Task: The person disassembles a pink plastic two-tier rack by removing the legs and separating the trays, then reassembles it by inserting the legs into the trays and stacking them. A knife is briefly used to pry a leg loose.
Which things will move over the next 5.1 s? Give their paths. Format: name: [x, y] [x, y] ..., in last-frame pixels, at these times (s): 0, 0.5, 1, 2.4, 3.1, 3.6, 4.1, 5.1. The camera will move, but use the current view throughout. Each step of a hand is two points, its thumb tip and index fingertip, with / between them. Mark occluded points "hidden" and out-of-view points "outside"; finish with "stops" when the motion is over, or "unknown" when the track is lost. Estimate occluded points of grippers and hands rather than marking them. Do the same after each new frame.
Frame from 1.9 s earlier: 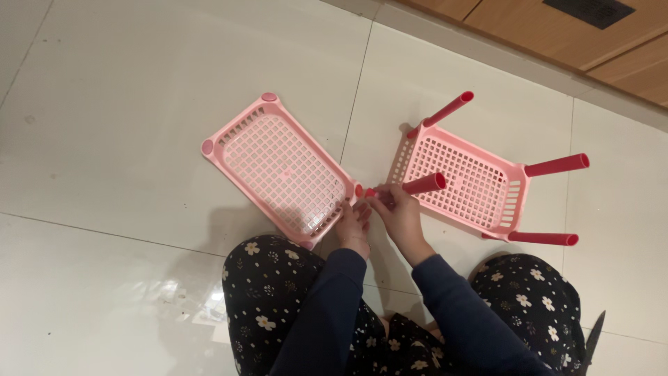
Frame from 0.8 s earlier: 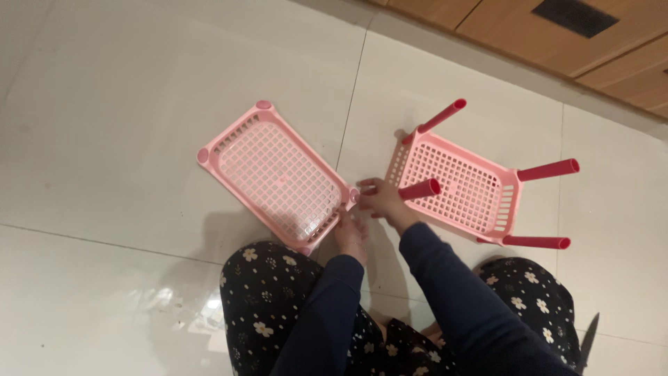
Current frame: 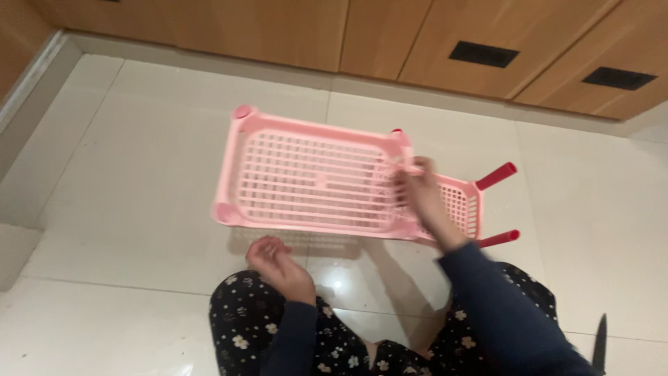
pink perforated tray with corner caps: [318, 180] [499, 205] [494, 196] [430, 232] [441, 247] [462, 276] [469, 287] [473, 334]
pink tray with red legs: [444, 207] [410, 210] [376, 243] [325, 239] [321, 237] [330, 242] [340, 264] [342, 325]
left hand: [282, 247]/[270, 238] [385, 232]/[380, 222] [411, 257]/[392, 244] [448, 305]/[423, 270] [460, 297]/[417, 277] [475, 329]/[424, 308] outside/[453, 355] [440, 282]/[417, 260]
right hand: [402, 171]/[408, 163] [575, 226]/[565, 213] [533, 228]/[519, 221] [457, 260]/[446, 250] [460, 267]/[450, 256] [479, 245]/[491, 228] [462, 215]/[452, 209] [445, 260]/[434, 249]

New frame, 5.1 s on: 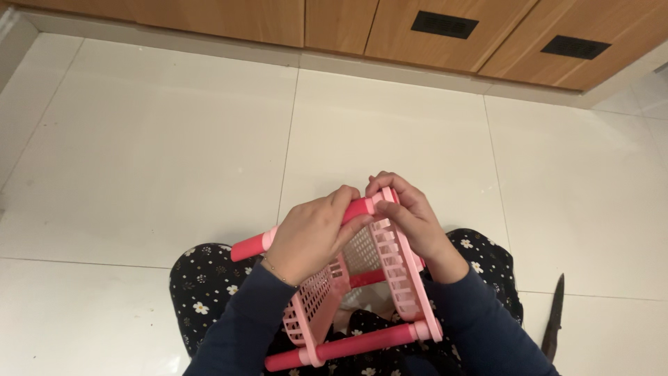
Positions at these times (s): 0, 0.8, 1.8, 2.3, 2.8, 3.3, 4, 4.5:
pink perforated tray with corner caps: [402, 266] [354, 153] [354, 166] [346, 182] [380, 186] [380, 190] [367, 185] [384, 174]
pink tray with red legs: [315, 295] [342, 231] [356, 237] [349, 256] [354, 257] [356, 256] [352, 266] [373, 260]
left hand: [371, 219]/[352, 203] [333, 194]/[314, 180] [280, 218]/[283, 214] [292, 225]/[294, 226] [324, 230]/[327, 224] [332, 225]/[332, 226] [339, 221]/[318, 181] [334, 199]/[324, 141]
right hand: [380, 204]/[371, 195] [380, 218]/[383, 173] [433, 203]/[429, 188] [426, 200]/[445, 188] [344, 206]/[347, 185] [350, 211]/[351, 187] [411, 211]/[423, 186] [421, 207]/[450, 161]

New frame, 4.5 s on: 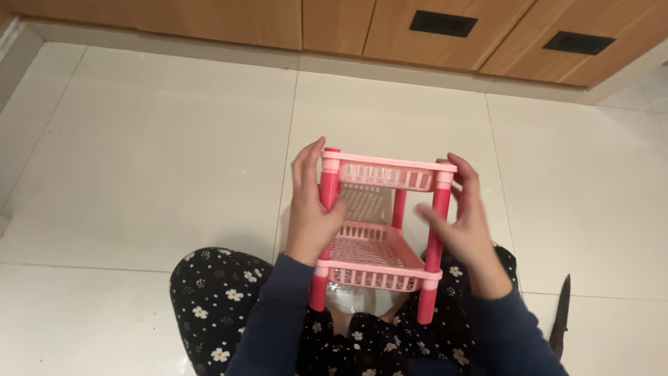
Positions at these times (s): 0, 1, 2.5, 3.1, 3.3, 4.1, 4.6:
pink perforated tray with corner caps: [384, 172] [406, 160] [421, 137] [405, 174] [403, 161] [412, 173] [412, 173]
pink tray with red legs: [374, 259] [392, 241] [376, 202] [385, 253] [382, 234] [396, 200] [396, 200]
left hand: [334, 198]/[322, 140] [338, 196]/[334, 155] [398, 250]/[386, 228] [311, 242]/[312, 232] [299, 227]/[301, 221] [264, 194]/[232, 166] [312, 184]/[286, 153]
right hand: [422, 205]/[451, 158] [425, 203]/[448, 161] [400, 178]/[426, 157] [434, 201]/[456, 168] [443, 191]/[462, 164] [501, 192]/[511, 169] [423, 177]/[436, 153]

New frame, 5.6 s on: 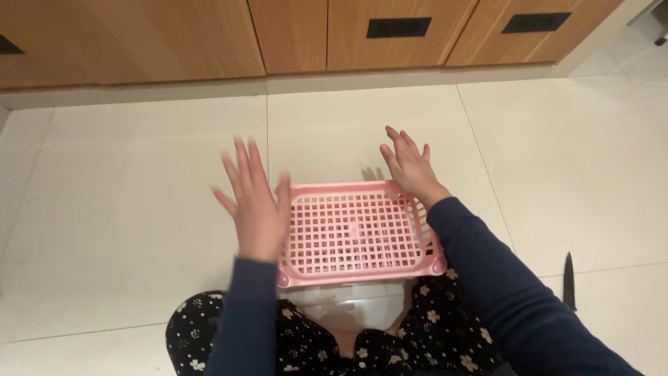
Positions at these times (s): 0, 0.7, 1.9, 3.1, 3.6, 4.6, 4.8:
pink perforated tray with corner caps: [355, 231] [355, 231] [336, 131] [327, 95] [327, 104] [335, 170] [335, 170]
pink tray with red legs: [353, 240] [353, 240] [337, 187] [331, 160] [332, 162] [334, 201] [334, 201]
left hand: [286, 177]/[249, 142] [294, 155]/[271, 132] [283, 177]/[279, 179] [274, 165]/[272, 174] [273, 160]/[279, 177] [285, 230]/[280, 219] [270, 225]/[269, 219]
right hand: [384, 148]/[390, 129] [401, 204]/[415, 164] [396, 155]/[401, 159] [390, 112]/[393, 120] [403, 151]/[394, 159] [391, 221]/[389, 215] [417, 210]/[416, 201]

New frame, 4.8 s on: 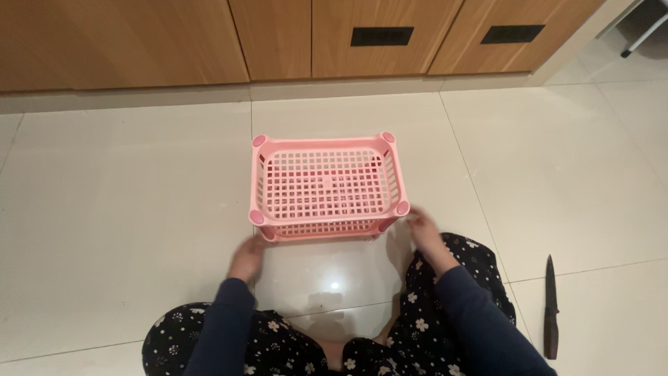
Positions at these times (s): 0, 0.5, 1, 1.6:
left hand: [258, 237]/[258, 231] [286, 168]/[260, 136] [275, 164]/[257, 136] [247, 177]/[241, 188]
right hand: [407, 219]/[406, 210] [363, 179]/[384, 143] [368, 158]/[378, 132] [400, 159]/[404, 165]

